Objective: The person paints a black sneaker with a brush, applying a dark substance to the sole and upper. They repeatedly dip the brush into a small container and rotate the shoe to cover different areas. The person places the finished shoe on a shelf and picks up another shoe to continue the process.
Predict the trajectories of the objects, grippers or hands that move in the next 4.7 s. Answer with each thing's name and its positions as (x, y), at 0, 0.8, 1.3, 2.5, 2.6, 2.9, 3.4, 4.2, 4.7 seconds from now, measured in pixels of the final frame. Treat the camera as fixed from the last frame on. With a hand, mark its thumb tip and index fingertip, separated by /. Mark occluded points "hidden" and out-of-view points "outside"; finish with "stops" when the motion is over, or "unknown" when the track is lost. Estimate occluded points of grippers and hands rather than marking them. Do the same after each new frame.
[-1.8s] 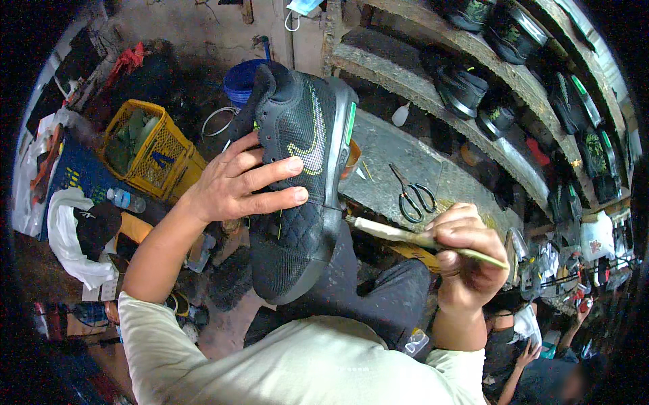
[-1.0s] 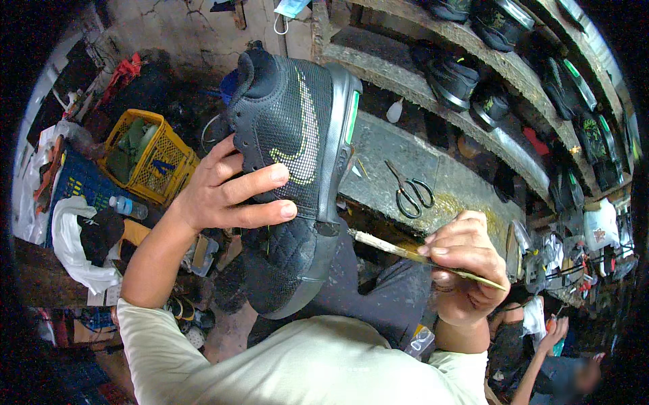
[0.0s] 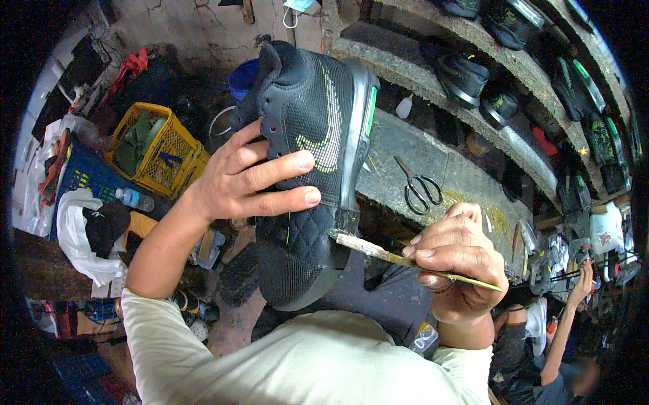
black sneaker with green sole accents: (309, 177) (302, 178) (304, 184) (330, 198) (336, 203) (369, 228) (374, 211) (328, 201) (336, 208)
yellow-handled brush: (414, 262) (429, 279) (434, 261) (460, 164) (456, 163) (471, 165) (512, 149) (482, 250) (480, 266)
left hand: (287, 191)/(315, 200) (279, 190)/(304, 195) (279, 202)/(303, 216) (282, 230)/(303, 198) (289, 231)/(313, 201) (306, 191)/(365, 211) (331, 185)/(387, 199) (304, 240)/(296, 190) (285, 234)/(305, 196)
right hand: (409, 282)/(415, 264) (438, 318)/(430, 282) (429, 275)/(439, 257) (477, 189)/(472, 167) (473, 187)/(466, 165) (479, 179)/(467, 160) (520, 167)/(517, 147) (476, 261)/(496, 248) (472, 274)/(489, 262)

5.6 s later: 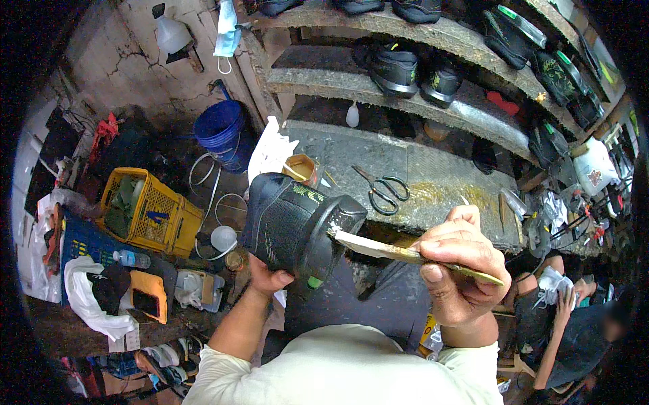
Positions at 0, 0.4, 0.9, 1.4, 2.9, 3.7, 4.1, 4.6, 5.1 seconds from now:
black sneaker with green sole accents: (300, 229) (315, 229) (324, 231) (303, 232) (273, 256) (290, 263) (292, 256) (290, 251) (298, 235)
yellow-handled brush: (416, 257) (404, 253) (396, 258) (431, 265) (402, 309) (399, 296) (391, 278) (375, 278) (411, 255)
left hand: (283, 270)/(269, 229) (296, 268)/(295, 228) (303, 262)/(308, 226) (302, 269)/(293, 233) (285, 246)/(293, 219) (277, 243)/(311, 231) (291, 247)/(310, 228) (275, 244)/(298, 224) (291, 272)/(293, 229)
right hand: (412, 268)/(422, 251) (407, 264)/(416, 249) (397, 267)/(405, 256) (425, 282)/(442, 270) (407, 327)/(408, 320) (405, 309)/(410, 303) (392, 290)/(403, 286) (381, 288)/(386, 281) (426, 268)/(432, 245)

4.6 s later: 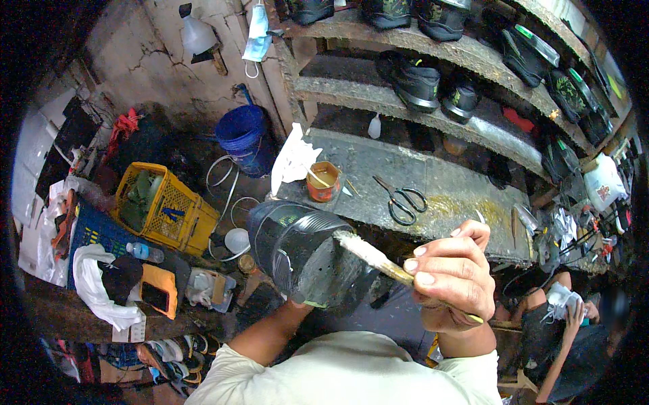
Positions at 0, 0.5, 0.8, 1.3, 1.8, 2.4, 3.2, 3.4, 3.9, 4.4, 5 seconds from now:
black sneaker with green sole accents: (309, 255) (317, 240) (308, 236) (307, 250) (314, 244) (295, 248) (318, 249) (318, 225) (368, 247) (398, 272) (448, 202)
yellow-handled brush: (404, 276) (435, 257) (457, 242) (379, 260) (381, 288) (408, 272) (447, 218) (473, 235) (483, 251) hidden hidden
left hand: (296, 247)/(319, 229) (311, 275)/(314, 234) (321, 275)/(293, 235) (315, 281)/(284, 233) (319, 284)/(281, 228) (307, 280)/(276, 234) (306, 273)/(284, 234) (299, 250)/(293, 221) (351, 205)/(390, 229) (396, 234)/(421, 271) (414, 213)/(426, 203)
right hand: (407, 286)/(413, 279) (449, 269)/(455, 248) (465, 240)/(459, 234) (396, 266)/(366, 208) (392, 286)/(363, 227) (407, 269)/(379, 219) (397, 239)/(430, 167) (446, 224)/(451, 204) (471, 233)/(469, 224) (435, 283)/(426, 228) (463, 264)/(476, 243)

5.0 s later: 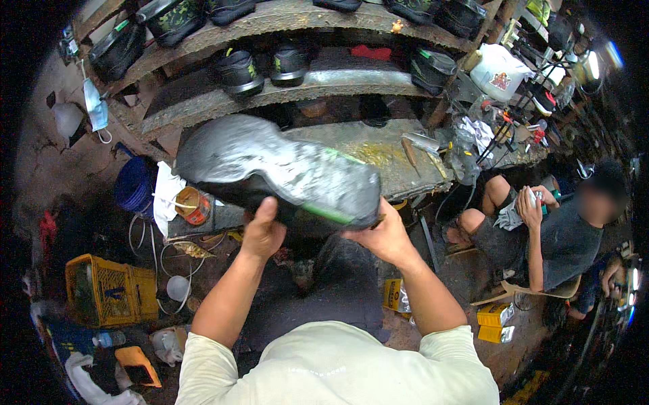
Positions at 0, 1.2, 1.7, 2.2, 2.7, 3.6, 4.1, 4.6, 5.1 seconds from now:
black sneaker with green sole accents: (281, 174) (396, 92) (382, 61) stops
black sneaker with yellow-green heel pattern: (237, 73) (237, 73) (237, 73) (237, 73) (237, 73) (237, 73) (188, 80) (175, 94) (175, 94)
black sneaker with yellow-green eyelets: (289, 64) (289, 64) (289, 64) (289, 64) (289, 64) (290, 63) (260, 62) (225, 77) (225, 77)
left hand: (263, 200)/(281, 181) (311, 174)/(297, 157) (313, 177)/(300, 163) (312, 175)/(300, 163) (315, 173)/(302, 163) (266, 100)/(225, 83) (205, 87)/(176, 68) (132, 254)/(133, 249) (239, 289)/(230, 284)
right hand: (347, 223)/(355, 195) (379, 134)/(395, 124) (367, 75)/(395, 70) (366, 76)/(396, 67) (372, 82)/(400, 73) (285, 65)/(323, 39) (249, 75)/(282, 40) (281, 149)/(291, 139) (297, 171)/(305, 166)

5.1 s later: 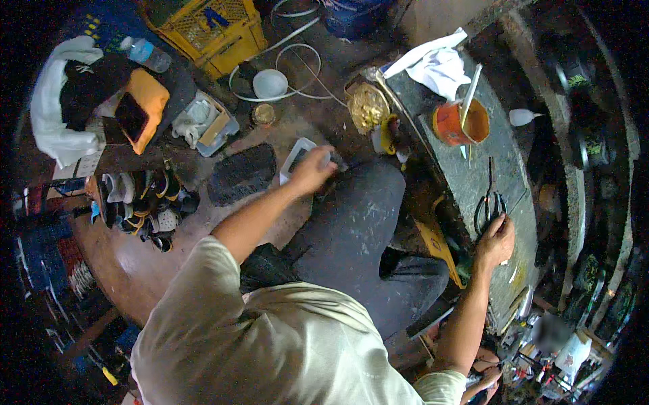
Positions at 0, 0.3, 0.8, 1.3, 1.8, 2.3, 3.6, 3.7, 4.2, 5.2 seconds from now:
small black rubber piece: hidden hidden (295, 168) (301, 165) (297, 178) (283, 183) (264, 120) (263, 120) (256, 124) hidden
left hand: (330, 172)/(328, 156) (297, 172)/(291, 171) (288, 169)/(291, 159) (302, 158)/(295, 156) (299, 173)/(300, 164) (296, 166)/(297, 160) (255, 117)/(258, 118) (251, 115)/(255, 116) (250, 118)/(243, 119) (254, 150)/(254, 137)
right hand: (501, 216)/(504, 218) (503, 221)/(505, 222) (506, 228)/(507, 228) (507, 224)/(508, 225) (507, 225)/(507, 227) (506, 223)/(507, 224) (513, 228)/(516, 229) (514, 229)/(517, 229) (516, 235)/(518, 237) (501, 226)/(502, 227)

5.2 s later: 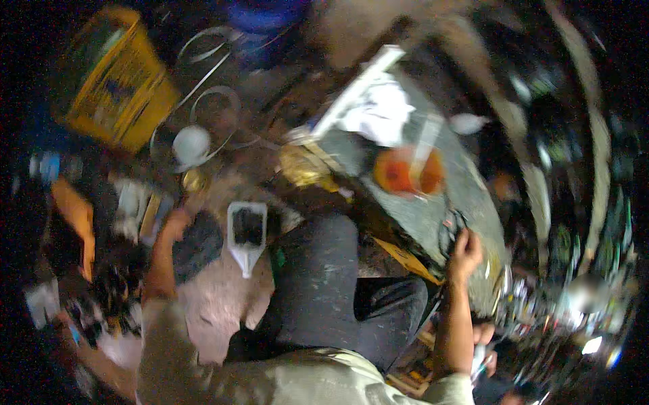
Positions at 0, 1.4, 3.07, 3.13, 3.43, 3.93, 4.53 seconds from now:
black sneaker with yellow-green eyelets: hidden (557, 302) (557, 302) (557, 302) (557, 302) (557, 302) (513, 353)
left hand: (195, 219)/(191, 206) (547, 130)/(547, 116) (520, 209)/(530, 177) (538, 186)/(544, 156) (530, 148)/(526, 116) (502, 228)/(515, 193) (492, 314)/(490, 214)
right hand: (463, 232)/(464, 231) (472, 248)/(472, 249) (474, 249)/(476, 247) (475, 250)/(476, 248) (477, 251)/(478, 249) (477, 250)/(478, 248) (513, 260)/(507, 254)

